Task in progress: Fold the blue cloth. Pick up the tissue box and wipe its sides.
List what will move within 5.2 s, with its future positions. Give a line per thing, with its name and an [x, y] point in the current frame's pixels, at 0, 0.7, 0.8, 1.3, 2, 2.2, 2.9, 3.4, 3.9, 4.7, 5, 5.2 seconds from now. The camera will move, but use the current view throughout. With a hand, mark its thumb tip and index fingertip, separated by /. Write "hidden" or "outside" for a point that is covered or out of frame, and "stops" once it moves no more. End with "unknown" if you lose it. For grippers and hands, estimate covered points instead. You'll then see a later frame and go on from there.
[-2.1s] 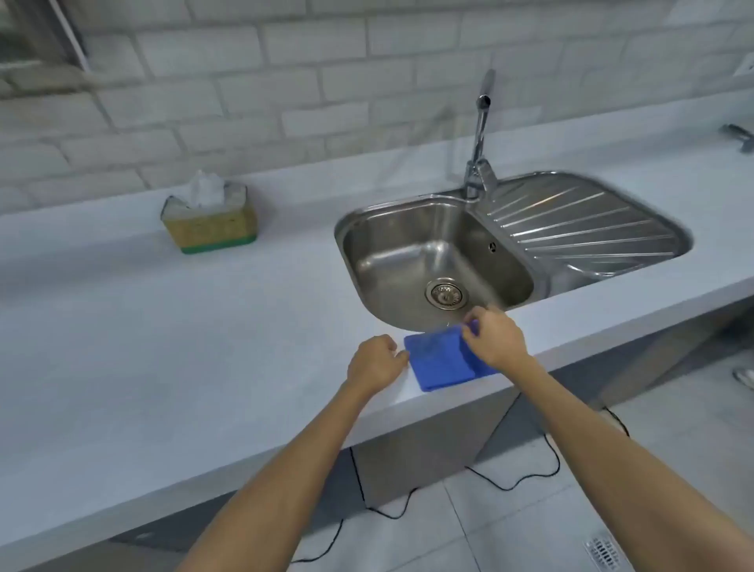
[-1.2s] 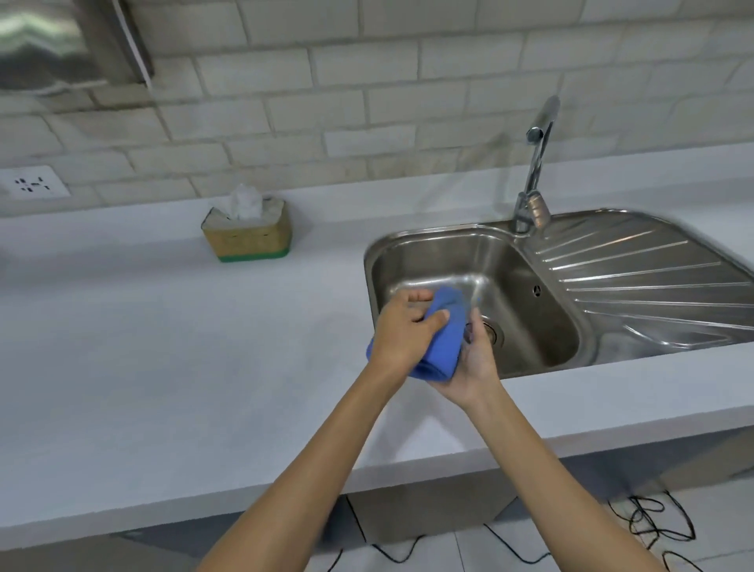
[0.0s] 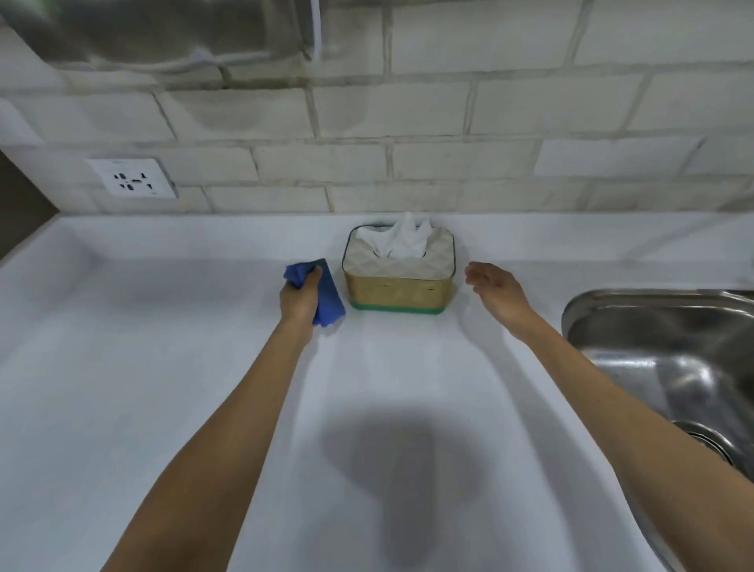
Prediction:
blue cloth: [316, 291] [335, 313] [335, 329] [345, 431] [355, 462] [356, 456] [352, 433] [391, 459] [411, 488] [405, 481] [396, 461] [414, 535]
yellow and green tissue box: [399, 269] [411, 306] [416, 322] [457, 447] [470, 468] [469, 464] [469, 465] [486, 482] [473, 466] stops
left hand: [318, 269]/[317, 279] [346, 289]/[343, 297] [347, 302]/[344, 310] [364, 379]/[354, 406] [373, 404]/[363, 444] [372, 402]/[365, 442] [366, 398]/[362, 412] [421, 470]/[384, 414] [451, 520]/[446, 458] [438, 511]/[448, 454] [436, 494]/[426, 433] [436, 556]/[471, 516]
right hand: [467, 269]/[464, 265] [466, 306]/[455, 306] [476, 321]/[465, 317] [544, 401]/[543, 435] [559, 416]/[561, 414] [572, 414]/[550, 427] [538, 507]/[548, 399] [530, 538]/[535, 415] [539, 536]/[538, 425] stops

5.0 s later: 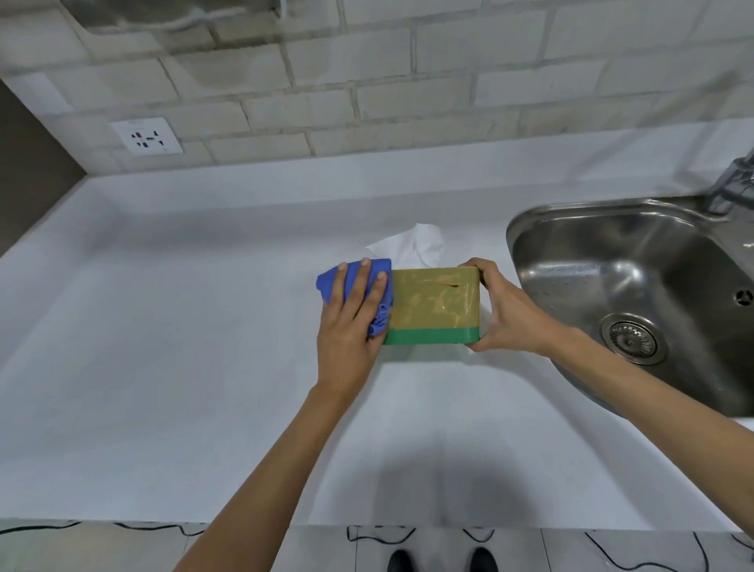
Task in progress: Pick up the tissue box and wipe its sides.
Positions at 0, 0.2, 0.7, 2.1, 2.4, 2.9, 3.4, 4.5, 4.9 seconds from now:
blue cloth: [356, 295] [370, 340] [366, 315] [390, 298] [382, 296] [420, 300] [427, 324] [399, 308] [335, 294]
left hand: [384, 313]/[377, 277] [389, 362]/[404, 316] [380, 340]/[388, 293] [415, 323]/[420, 282] [397, 323]/[404, 280] [439, 326]/[449, 287] [439, 356]/[459, 318] [422, 331]/[420, 285] [342, 285]/[324, 277]
right hand: [463, 344]/[459, 270] [464, 345]/[459, 272] [463, 343]/[462, 271] [461, 339]/[460, 270] [460, 337]/[459, 269] [461, 338]/[458, 271] [462, 338]/[458, 268] [455, 335]/[456, 261] [440, 363]/[450, 289]

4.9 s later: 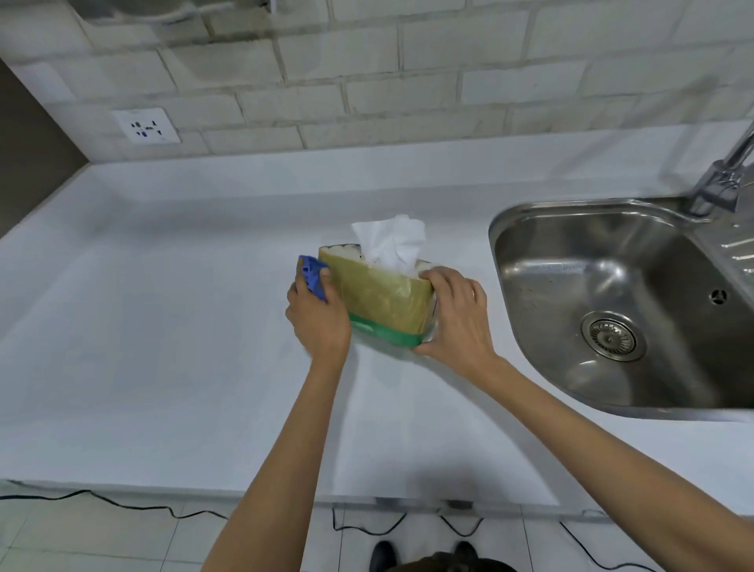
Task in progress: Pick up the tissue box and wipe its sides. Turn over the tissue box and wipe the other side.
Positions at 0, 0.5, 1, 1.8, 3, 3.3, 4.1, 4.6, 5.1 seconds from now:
blue cloth: [313, 277] [348, 338] [344, 315] [373, 341] [326, 299] [334, 293] [346, 265] [342, 284] [359, 267]
yellow and green tissue box: [377, 294] [374, 295] [393, 289] [393, 283] [401, 288] [406, 287] [410, 287] stops
left hand: [318, 268]/[304, 262] [364, 310]/[348, 314] [361, 299]/[348, 294] [363, 323]/[358, 324] [348, 266]/[342, 284] [352, 265]/[346, 276] [369, 274]/[358, 240] [366, 299]/[363, 266] [376, 275]/[365, 240]
right hand: [410, 345]/[422, 275] [395, 364]/[386, 312] [386, 360]/[382, 321] [426, 235]/[418, 244] [452, 236]/[446, 269] [456, 240]/[421, 264] [451, 245]/[433, 265] stops

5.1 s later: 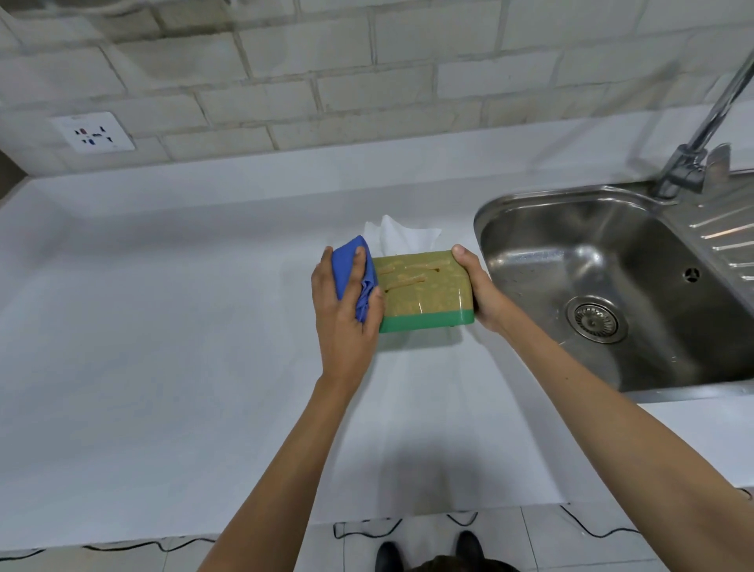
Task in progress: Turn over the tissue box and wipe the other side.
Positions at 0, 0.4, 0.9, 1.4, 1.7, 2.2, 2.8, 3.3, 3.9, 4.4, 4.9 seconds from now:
blue cloth: [353, 276] [348, 272] [351, 291] [346, 301] [357, 300] [355, 294] [370, 288] [379, 309] [397, 283] [410, 305] [421, 307]
yellow and green tissue box: [410, 291] [408, 289] [407, 291] [403, 287] [402, 288] [401, 288] [401, 289] [397, 291] [395, 285] [393, 284] [391, 279]
left hand: [374, 283]/[357, 247] [369, 286]/[367, 253] [387, 300]/[379, 267] [365, 306]/[361, 276] [379, 316]/[382, 287] [376, 310]/[382, 285] [403, 306]/[410, 277] [405, 334]/[421, 304] [428, 293]/[433, 262] [441, 324]/[446, 295] [457, 316]/[455, 283]
right hand: [449, 247]/[425, 267] [446, 246]/[429, 266] [446, 248]/[428, 266] [446, 247]/[428, 267] [445, 246]/[429, 267] [445, 248]/[429, 268] [444, 248]/[426, 268] [442, 253]/[429, 276] [442, 256]/[428, 273] [438, 256]/[429, 279] [440, 256]/[438, 281]

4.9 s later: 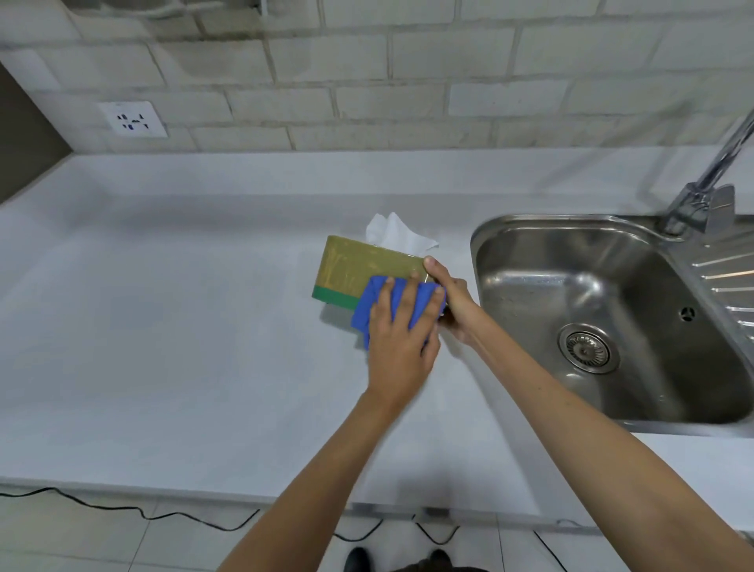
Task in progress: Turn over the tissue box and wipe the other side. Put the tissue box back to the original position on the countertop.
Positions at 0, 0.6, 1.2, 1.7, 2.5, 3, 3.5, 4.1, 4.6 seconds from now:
blue cloth: [396, 307] [353, 285] [354, 320] [377, 356] [510, 358] [584, 454] [577, 456] stops
yellow and green tissue box: [375, 278] [374, 277] [376, 272] [371, 273] [371, 273] [371, 273] [371, 273] [369, 272] [364, 242]
left hand: [428, 319]/[430, 289] [373, 284]/[354, 256] [345, 299]/[329, 284] [361, 323]/[382, 326] [502, 337]/[522, 354] [556, 438]/[540, 428] [540, 392]/[509, 384] [381, 305]/[379, 309] [321, 244]/[335, 253]
right hand: [420, 261]/[419, 286] [395, 260]/[427, 266] [393, 280]/[419, 271] [386, 324]/[406, 305] [549, 370]/[533, 361] [680, 474]/[691, 486] [646, 393]/[646, 384] [458, 242]/[454, 233] [411, 211]/[403, 216]

